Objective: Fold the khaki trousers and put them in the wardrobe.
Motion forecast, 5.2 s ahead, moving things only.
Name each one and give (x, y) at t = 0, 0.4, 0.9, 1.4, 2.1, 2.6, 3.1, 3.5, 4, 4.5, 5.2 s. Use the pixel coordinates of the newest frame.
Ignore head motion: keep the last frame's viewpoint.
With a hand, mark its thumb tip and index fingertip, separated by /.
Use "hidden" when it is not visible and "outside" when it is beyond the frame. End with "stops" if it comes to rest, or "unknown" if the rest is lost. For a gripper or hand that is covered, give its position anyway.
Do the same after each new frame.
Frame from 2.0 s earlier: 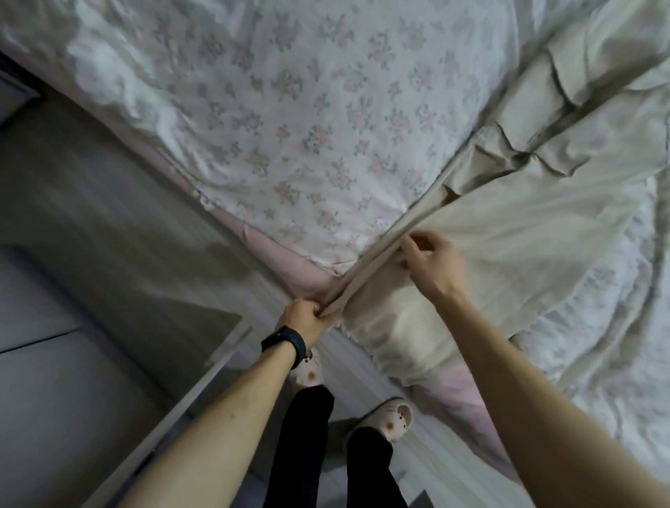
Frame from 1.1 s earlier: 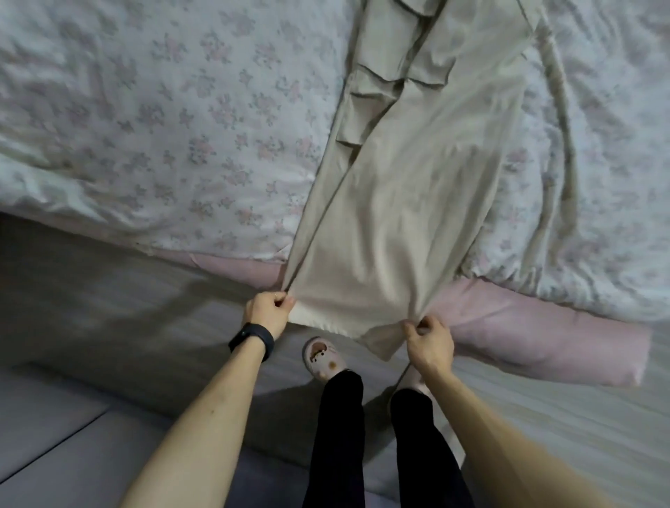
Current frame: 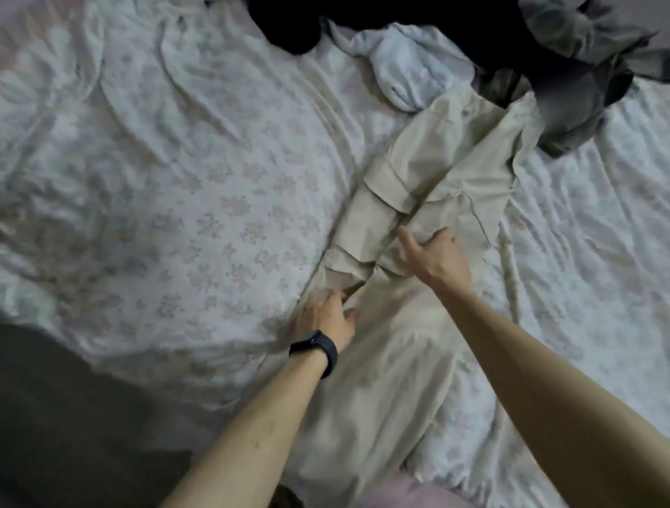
khaki trousers: (419, 272) (412, 248) (405, 248) (391, 246) (407, 219) (412, 193) (407, 184) (406, 203) (404, 223) (404, 219) (416, 227)
left hand: (356, 307)/(344, 305) (317, 301)/(309, 306) (321, 298)/(309, 302) (295, 302)/(299, 300) (434, 130)/(419, 124) (414, 96)/(412, 98) (407, 86)/(397, 77) (457, 189)/(435, 182) (428, 200)/(419, 206) (435, 199)/(425, 203) (432, 210)/(427, 190)
right hand: (400, 229)/(432, 244) (372, 198)/(390, 228) (381, 227)/(399, 228) (340, 219)/(350, 209) (488, 162)/(499, 174) (465, 142)/(461, 157) (492, 136)/(488, 142) (448, 226)/(448, 229) (450, 231)/(447, 237) (457, 199)/(449, 206) (487, 214)/(481, 222)

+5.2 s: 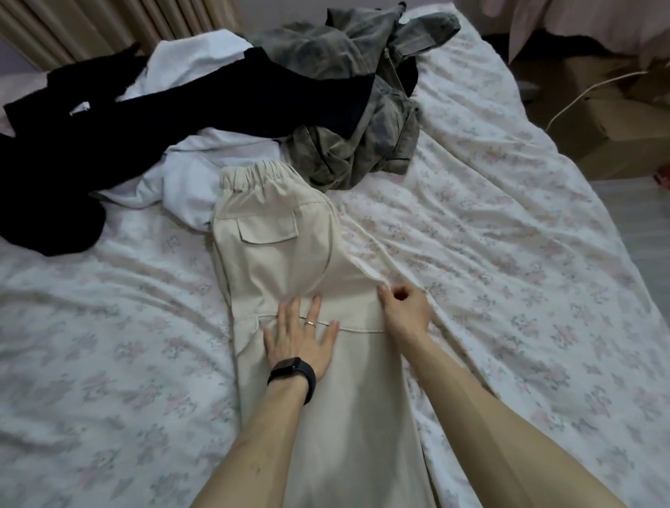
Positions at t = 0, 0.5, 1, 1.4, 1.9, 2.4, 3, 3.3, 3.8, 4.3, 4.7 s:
khaki trousers: (330, 351) (320, 379) (326, 403) (337, 498) outside hidden outside outside (282, 335) (291, 275) (281, 277)
left hand: (331, 321)/(315, 295) (252, 415)/(242, 378) outside outside outside unknown
right hand: (385, 284)/(386, 295) (377, 376)/(389, 338) outside outside outside unknown

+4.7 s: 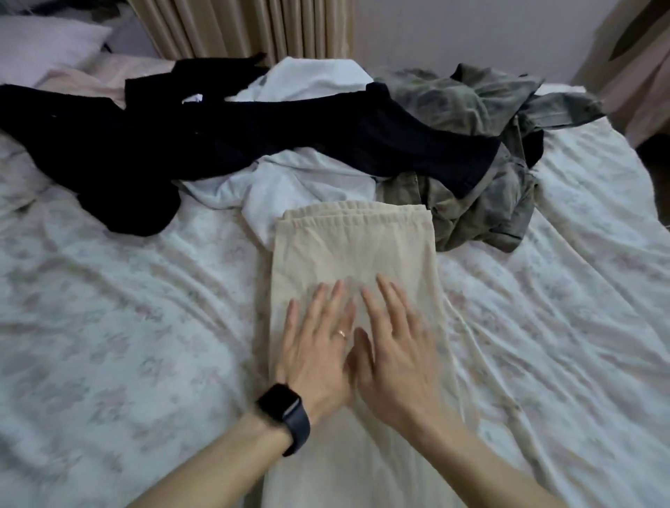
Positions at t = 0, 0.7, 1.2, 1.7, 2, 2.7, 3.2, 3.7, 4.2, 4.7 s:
khaki trousers: (356, 340) (365, 381) (367, 406) outside hidden outside outside outside outside outside
left hand: (352, 350)/(348, 303) outside outside outside unknown
right hand: (362, 336)/(368, 291) outside outside outside unknown

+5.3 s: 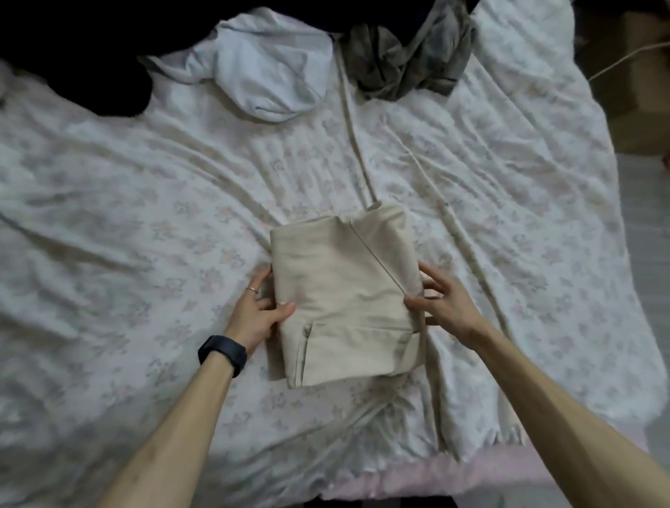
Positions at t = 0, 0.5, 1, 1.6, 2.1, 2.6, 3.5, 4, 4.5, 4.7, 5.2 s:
khaki trousers: (348, 296) (289, 273) hidden hidden hidden hidden hidden hidden hidden hidden hidden
left hand: (296, 304)/(273, 266) (108, 363)/outside unknown
right hand: (407, 300)/(411, 260) (424, 206)/(426, 78) unknown

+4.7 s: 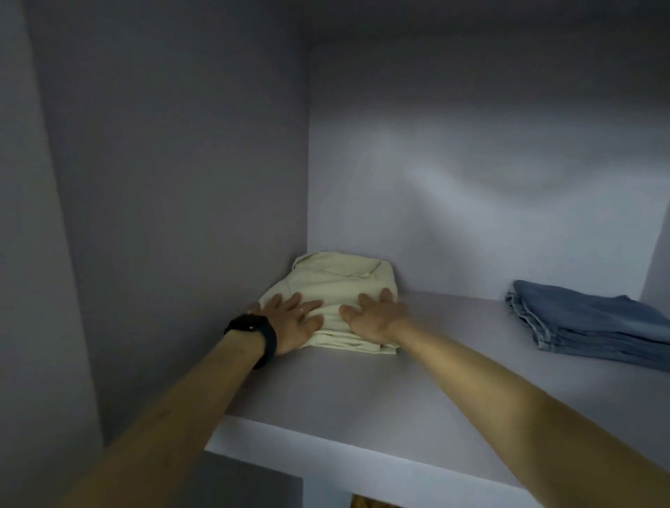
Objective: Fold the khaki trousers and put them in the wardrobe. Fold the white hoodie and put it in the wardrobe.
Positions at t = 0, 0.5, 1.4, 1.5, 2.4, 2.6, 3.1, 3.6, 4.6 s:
khaki trousers: (335, 295) (331, 281) (318, 301) (318, 301) hidden hidden hidden hidden hidden
left hand: (323, 314)/(320, 297) (326, 303)/(319, 285) (379, 368)/(374, 335) (459, 424)/(459, 378) unknown
right hand: (343, 306)/(364, 293) (348, 292)/(364, 280) (418, 396)/(419, 380) (514, 499)/(503, 443) unknown

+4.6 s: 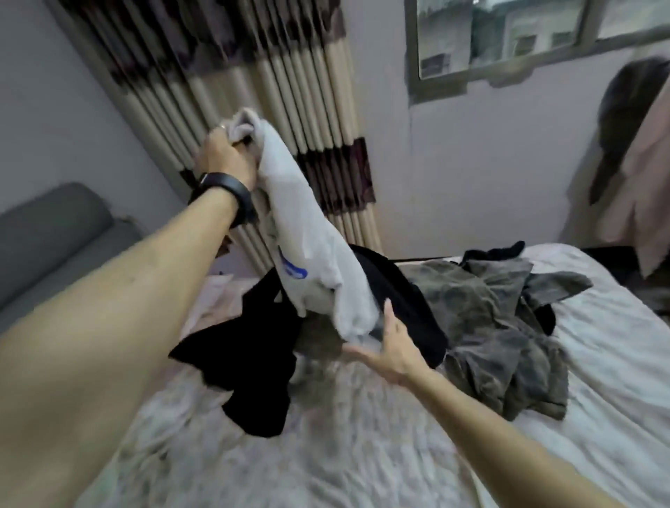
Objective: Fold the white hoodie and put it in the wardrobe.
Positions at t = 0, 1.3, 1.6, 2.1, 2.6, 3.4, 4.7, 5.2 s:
white hoodie with puppy print: (312, 241) hidden hidden hidden outside outside outside outside

